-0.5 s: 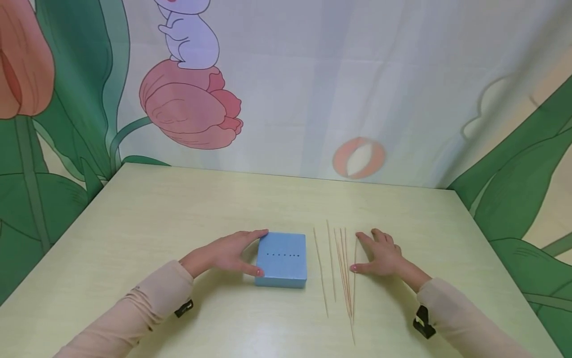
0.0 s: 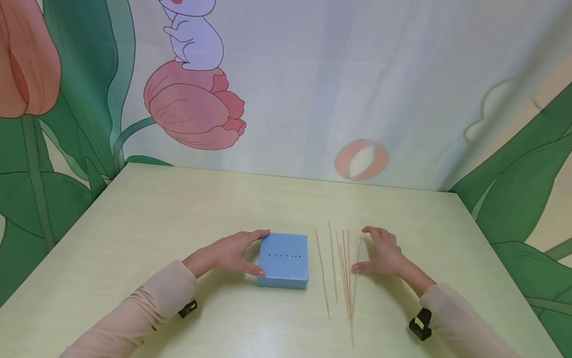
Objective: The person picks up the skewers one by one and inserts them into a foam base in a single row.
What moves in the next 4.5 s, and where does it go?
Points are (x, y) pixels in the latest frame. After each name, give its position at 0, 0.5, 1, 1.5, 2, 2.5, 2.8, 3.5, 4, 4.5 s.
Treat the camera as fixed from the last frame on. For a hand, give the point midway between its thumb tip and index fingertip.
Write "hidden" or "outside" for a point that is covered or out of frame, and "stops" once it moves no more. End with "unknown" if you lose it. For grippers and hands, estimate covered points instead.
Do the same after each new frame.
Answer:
thin wooden skewer: (357, 276) (357, 276) (359, 267) (356, 224) (335, 222) (318, 209) (302, 209) (280, 216) (273, 225) (272, 227)
right hand: (352, 242) (356, 233) (360, 218) (354, 202) (329, 209) (310, 208) (294, 208) (274, 214) (269, 222) (283, 236)

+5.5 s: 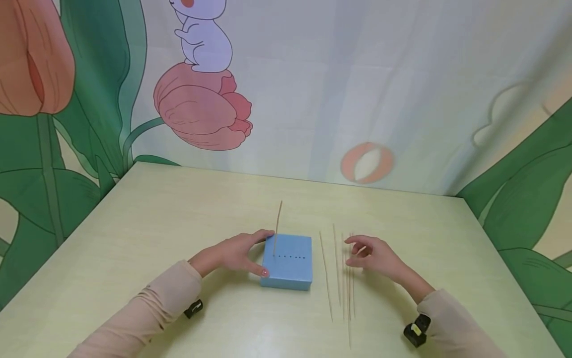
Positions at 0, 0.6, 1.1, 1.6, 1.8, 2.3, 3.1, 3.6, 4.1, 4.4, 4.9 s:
thin wooden skewer: (353, 274) (353, 274) (354, 273) (355, 273) (357, 274) (361, 244) (331, 225) (312, 213) (294, 219) (289, 222) (284, 227)
right hand: (341, 247) (346, 239) (346, 241) (352, 236) (355, 230) (360, 213) (326, 214) (305, 211) (290, 212) (285, 213) (280, 221)

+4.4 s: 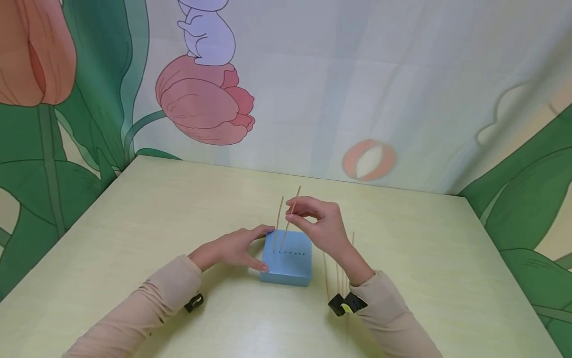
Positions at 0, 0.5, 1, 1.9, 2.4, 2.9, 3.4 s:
right hand: (287, 209) (281, 217) (301, 220) (334, 229) (347, 235) (347, 240) (347, 243)

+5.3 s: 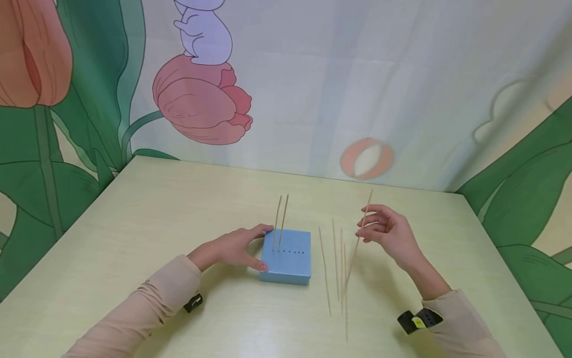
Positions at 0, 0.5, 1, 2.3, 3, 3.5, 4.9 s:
thin wooden skewer: (358, 239) (354, 222) (334, 216) (294, 215) (290, 220) stops
right hand: (355, 218) (347, 212) (328, 209) (291, 211) (288, 218) (289, 219) (341, 241)

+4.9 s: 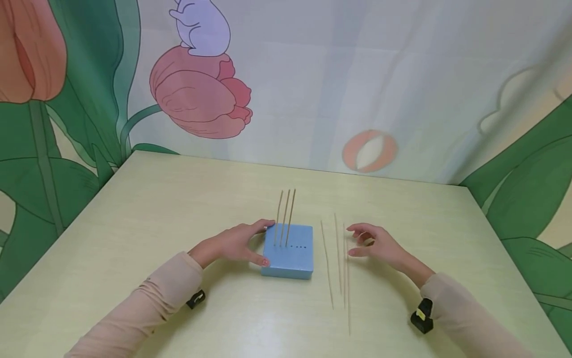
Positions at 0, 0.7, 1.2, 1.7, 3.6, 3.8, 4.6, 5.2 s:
thin wooden skewer: (349, 286) (349, 286) (348, 282) (350, 274) hidden (336, 205) (308, 203) (298, 214)

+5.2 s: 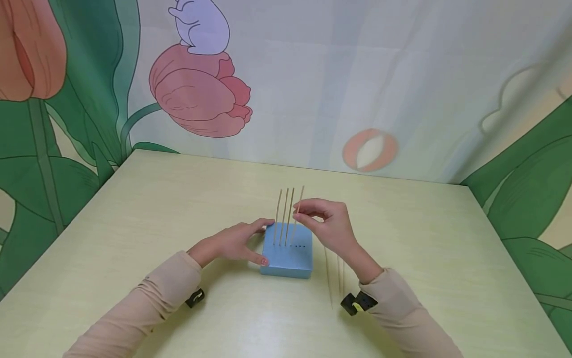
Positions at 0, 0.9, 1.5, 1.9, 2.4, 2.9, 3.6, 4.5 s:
thin wooden skewer: (343, 266) (343, 266) (343, 266) (343, 266) (343, 266) (344, 263) (348, 258) (353, 207)
right hand: (293, 211) (311, 218) (332, 225) (339, 230) (338, 231) (336, 232) (345, 219) (341, 211)

